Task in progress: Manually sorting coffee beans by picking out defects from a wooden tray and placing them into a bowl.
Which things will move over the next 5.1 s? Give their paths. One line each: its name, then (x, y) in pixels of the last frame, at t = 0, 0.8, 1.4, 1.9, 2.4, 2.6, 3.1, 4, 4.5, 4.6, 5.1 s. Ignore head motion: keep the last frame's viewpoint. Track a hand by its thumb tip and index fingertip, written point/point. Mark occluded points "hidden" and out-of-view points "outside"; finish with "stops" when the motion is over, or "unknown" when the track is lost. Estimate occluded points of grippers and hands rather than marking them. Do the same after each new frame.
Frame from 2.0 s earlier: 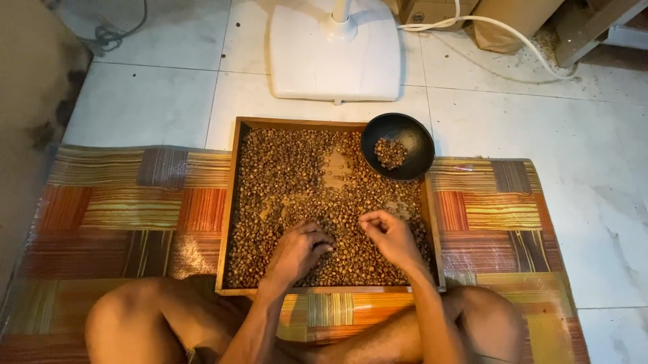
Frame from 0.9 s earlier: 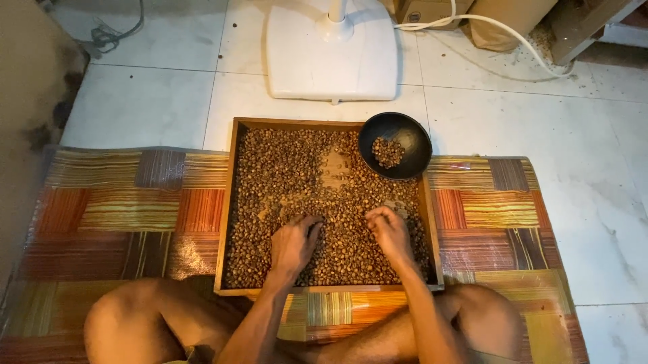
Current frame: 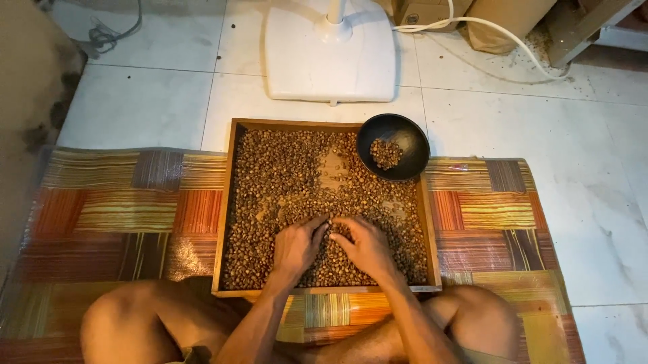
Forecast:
left hand: (325, 227)/(328, 218) (301, 220)/(313, 222) (324, 242)/(322, 235) (293, 207)/(304, 212) (335, 260)/(337, 250) (337, 257)/(337, 249) (294, 214)/(309, 221) (306, 223)/(311, 225) (328, 262)/(329, 252) (328, 261)/(331, 257) (298, 209)/(304, 220)
right hand: (335, 235)/(334, 223) (331, 260)/(329, 250) (371, 222)/(366, 223) (361, 261)/(361, 251) (367, 259)/(363, 252) (357, 249)/(355, 245) (365, 229)/(373, 242) (344, 229)/(347, 234) (363, 220)/(362, 227) (382, 211)/(379, 219) (357, 226)/(354, 218)

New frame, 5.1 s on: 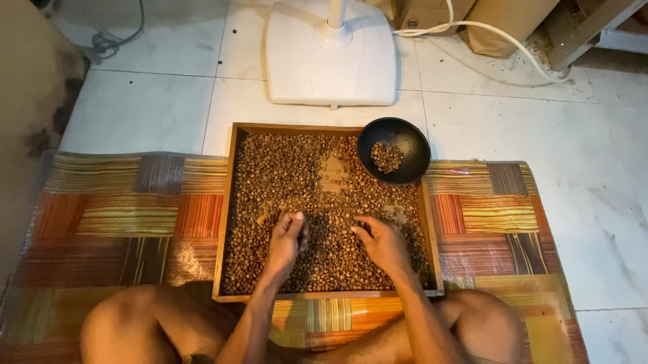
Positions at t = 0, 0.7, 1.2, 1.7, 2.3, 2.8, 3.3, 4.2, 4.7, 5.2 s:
left hand: (299, 214)/(304, 225) (327, 252)/(328, 240) (328, 243)/(326, 239) (331, 254)/(334, 244) (327, 250)/(330, 240) (326, 247)/(327, 240) (328, 248)/(327, 246) (326, 245)/(328, 237) (307, 217)/(313, 226) (317, 223)/(320, 233)
right hand: (358, 231)/(355, 223) (356, 229)/(356, 227) (373, 226)/(377, 237) (367, 233)/(365, 239) (345, 245)/(344, 240) (380, 214)/(380, 235) (345, 255)/(343, 251) (347, 248)/(345, 244) (379, 214)/(375, 236) (341, 234)/(346, 237)

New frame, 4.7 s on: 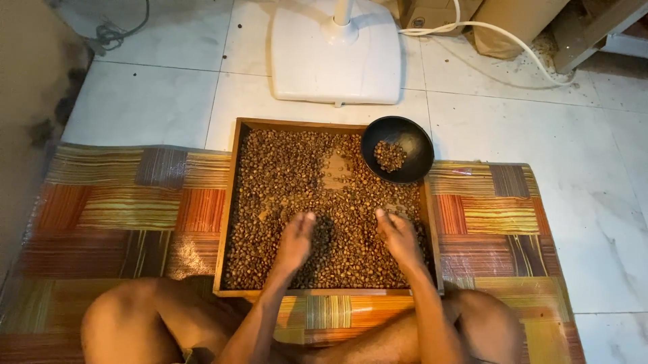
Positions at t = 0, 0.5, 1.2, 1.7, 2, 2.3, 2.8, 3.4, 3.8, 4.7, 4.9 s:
left hand: (310, 213)/(316, 222) (320, 219)/(323, 229) (307, 225)/(308, 213) (305, 231)/(312, 222) (326, 239)/(330, 230) (330, 250)/(332, 242) (327, 244)/(330, 239) (328, 258)/(328, 250) (320, 237)/(323, 241) (327, 243)/(330, 239) (326, 232)/(326, 229)
right hand: (382, 211)/(378, 233) (344, 231)/(349, 234) (342, 242)/(328, 230) (368, 231)/(358, 220) (370, 227)/(358, 223) (347, 245)/(341, 237) (342, 242)/(336, 237) (349, 254)/(344, 248) (350, 233)/(351, 238) (339, 242)/(336, 238) (345, 229)/(345, 231)

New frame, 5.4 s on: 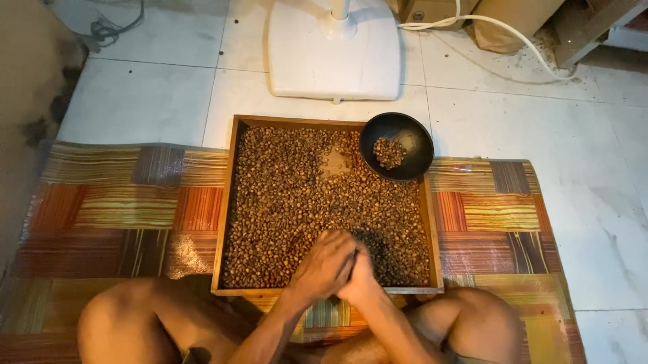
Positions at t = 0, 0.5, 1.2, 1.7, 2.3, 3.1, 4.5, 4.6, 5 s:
small handful of defective coffee beans: (374, 212) (399, 193) (389, 153) stops
left hand: (357, 254)/(362, 253) (322, 229)/(330, 214) (310, 226)/(288, 198) (309, 222)/(321, 196) (329, 238)/(333, 227) (306, 220)/(315, 212) (346, 255)/(343, 249) (345, 253)/(341, 246) (330, 224)/(325, 227)
right hand: (340, 239)/(328, 241) (419, 160)/(407, 180) (390, 205)/(408, 207) (353, 211)/(339, 218) (343, 235)/(339, 222) (350, 246)/(344, 239) (362, 229)/(359, 226) (374, 228)/(369, 228) (354, 247)/(350, 238)

